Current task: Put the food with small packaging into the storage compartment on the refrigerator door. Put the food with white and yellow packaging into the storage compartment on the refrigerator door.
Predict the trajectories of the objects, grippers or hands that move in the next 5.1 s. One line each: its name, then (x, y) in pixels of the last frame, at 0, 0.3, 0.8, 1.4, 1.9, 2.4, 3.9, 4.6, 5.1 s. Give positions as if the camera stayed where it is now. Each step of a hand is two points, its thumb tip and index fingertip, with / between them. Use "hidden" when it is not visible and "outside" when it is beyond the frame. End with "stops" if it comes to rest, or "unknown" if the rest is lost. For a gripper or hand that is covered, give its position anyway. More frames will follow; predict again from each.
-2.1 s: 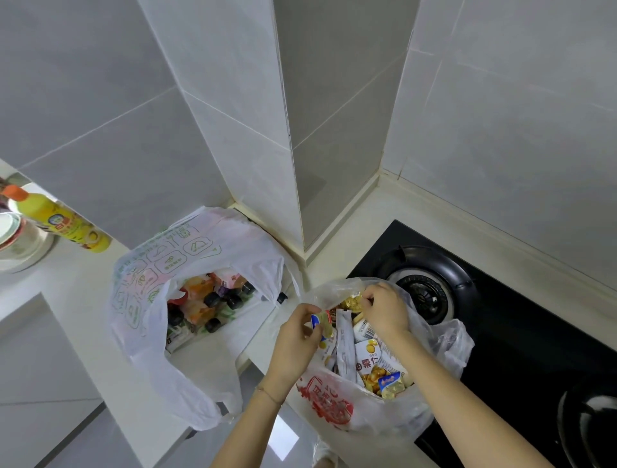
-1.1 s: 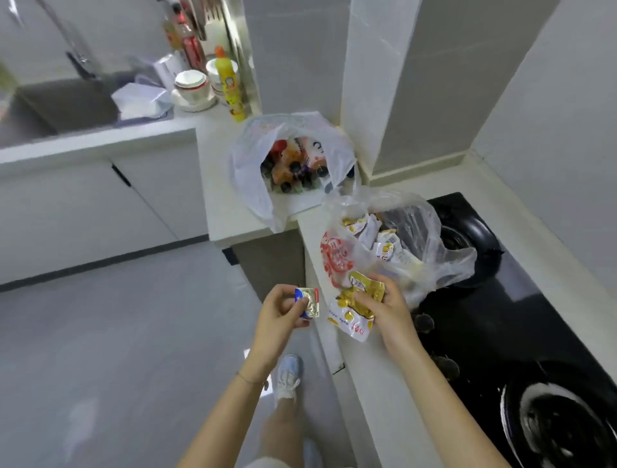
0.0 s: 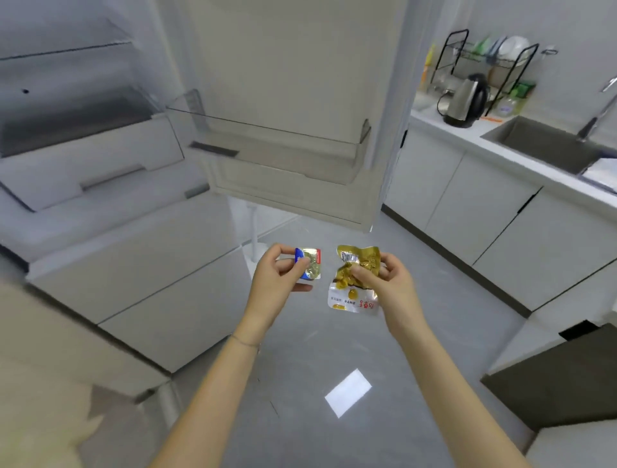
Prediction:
small blue and gold packet: (308, 263) (236, 218) (169, 116) (207, 101) (214, 139) (218, 139) hidden hidden hidden
white and gold chestnut pouch: (355, 279) (285, 230) (225, 117) (245, 96) (239, 140) (244, 145) hidden hidden hidden
left hand: (306, 259)/(299, 256) (230, 211)/(227, 210) (163, 109)/(159, 102) (207, 95)/(209, 89) (217, 131)/(220, 131) (226, 125)/(235, 123) outside outside outside
right hand: (352, 269)/(360, 258) (277, 217)/(288, 209) (220, 103)/(229, 93) (239, 89)/(247, 74) (229, 126)/(231, 126) (236, 119)/(245, 117) outside outside outside

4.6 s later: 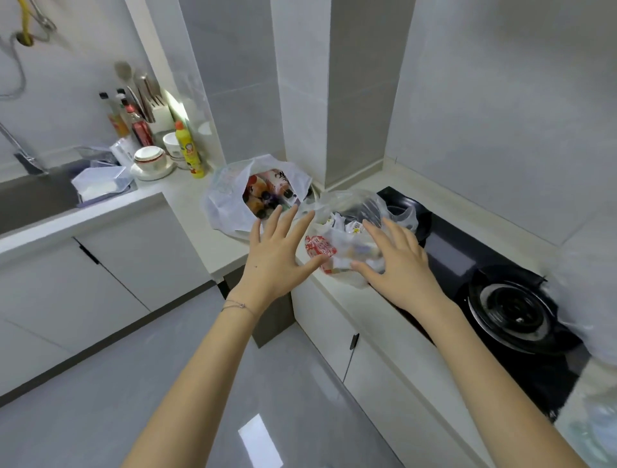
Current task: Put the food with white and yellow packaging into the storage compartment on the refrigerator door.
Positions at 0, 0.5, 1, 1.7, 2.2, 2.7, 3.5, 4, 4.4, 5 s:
long white stick packet: hidden hidden (342, 208) (336, 215) (340, 206) (329, 195) (304, 197) (318, 193) (331, 196) (341, 203)
white and gold chestnut pouch: hidden hidden hidden hidden hidden hidden (329, 222) (350, 209) (354, 201) (366, 205)
left hand: (327, 251)/(312, 208) (348, 201)/(337, 178) (345, 207)/(341, 188) (328, 230)/(324, 208) (330, 204)/(331, 202) (331, 195)/(328, 198) (308, 199)/(307, 196) (324, 194)/(324, 191) (338, 197)/(337, 195) (346, 202)/(344, 199)
right hand: (353, 258)/(366, 219) (367, 211)/(376, 185) (366, 208)/(372, 192) (329, 228)/(341, 231) (343, 217)/(348, 211) (332, 206)/(336, 200) (328, 220)/(330, 223) (359, 201)/(357, 207) (360, 196)/(360, 197) (363, 205)/(365, 200)

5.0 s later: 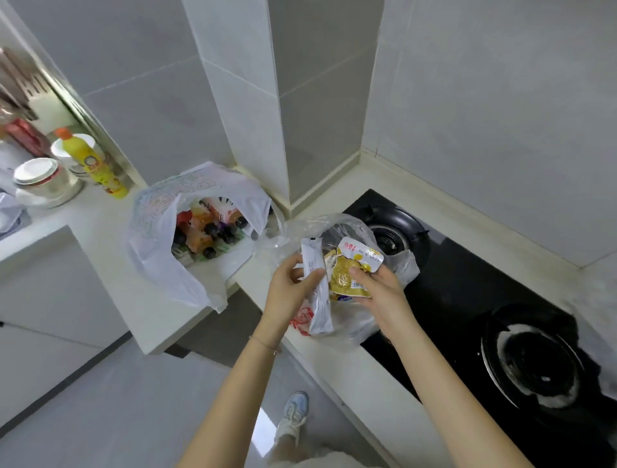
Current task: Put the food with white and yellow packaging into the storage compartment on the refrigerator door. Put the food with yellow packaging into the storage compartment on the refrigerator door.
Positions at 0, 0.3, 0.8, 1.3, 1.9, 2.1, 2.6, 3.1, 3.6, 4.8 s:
long white stick packet: (316, 286) (283, 329) outside hidden hidden hidden hidden hidden hidden hidden
white and gold chestnut pouch: (352, 267) (325, 287) (173, 431) outside hidden hidden hidden hidden hidden hidden
left hand: (322, 269)/(319, 260) (284, 307)/(281, 302) outside unknown
right hand: (348, 270)/(349, 256) (322, 291)/(318, 278) (168, 440)/(162, 416) outside unknown

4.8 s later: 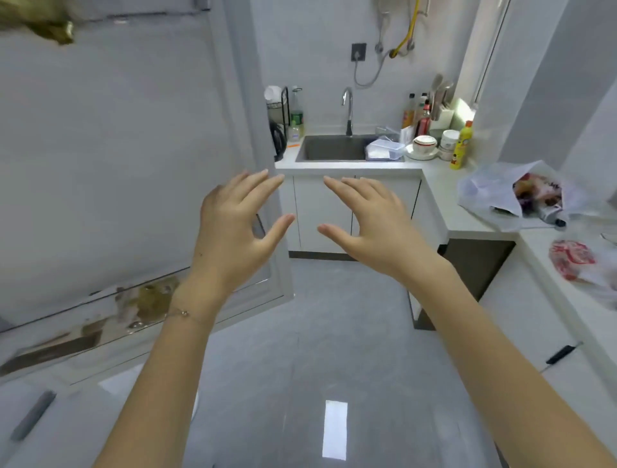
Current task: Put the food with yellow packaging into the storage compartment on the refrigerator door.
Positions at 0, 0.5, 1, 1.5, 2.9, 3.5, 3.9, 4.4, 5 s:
pale yellow packet with barcode: hidden hidden hidden hidden outside outside outside outside (613, 205)
left hand: (290, 212)/(280, 177) (508, 228)/(500, 192) (579, 210)/(581, 182) (616, 185)/(615, 170) outside outside outside outside (615, 204)/outside
right hand: (320, 221)/(327, 173) (537, 241)/(552, 203) (614, 225)/outside outside outside outside outside outside (612, 259)/outside

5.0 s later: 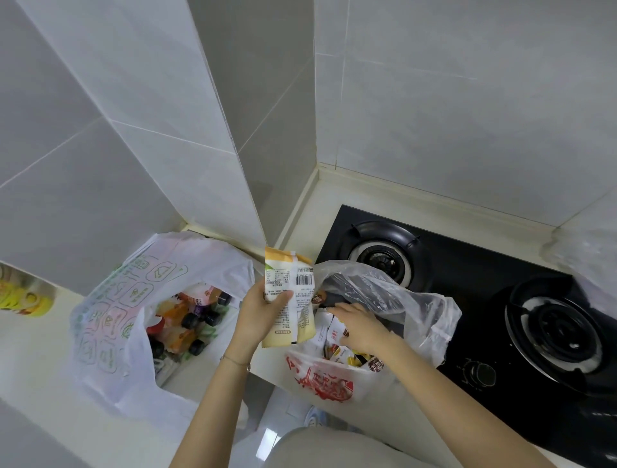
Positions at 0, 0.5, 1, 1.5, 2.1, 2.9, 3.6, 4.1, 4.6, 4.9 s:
pale yellow packet with barcode: (289, 297) (287, 298) (301, 284) (283, 314) outside hidden hidden hidden hidden hidden
white and gold chestnut pouch: (344, 344) (351, 344) (372, 282) (344, 296) outside hidden hidden hidden hidden hidden
left hand: (288, 290)/(289, 279) (287, 291)/(287, 280) (301, 280)/(303, 270) (282, 309)/(281, 296) outside unknown
right hand: (342, 336)/(326, 304) (356, 325)/(351, 327) (373, 268)/(371, 264) (342, 307)/(342, 281) outside unknown

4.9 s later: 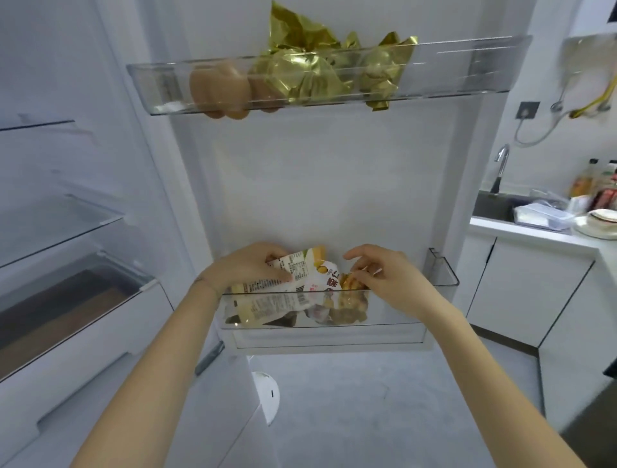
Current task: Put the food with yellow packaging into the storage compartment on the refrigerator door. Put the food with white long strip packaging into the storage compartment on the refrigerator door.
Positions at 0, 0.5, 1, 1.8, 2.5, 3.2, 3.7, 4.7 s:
pale yellow packet with barcode: (277, 287) (282, 290) (248, 287) hidden hidden hidden hidden hidden
white and gold chestnut pouch: (342, 290) (337, 306) (340, 303) hidden hidden hidden hidden hidden
left hand: (295, 278)/(299, 271) (290, 277)/(297, 261) (341, 257)/(335, 225) outside outside outside outside outside
right hand: (357, 271)/(343, 259) (347, 278)/(346, 288) (396, 262)/(401, 232) outside outside outside outside outside

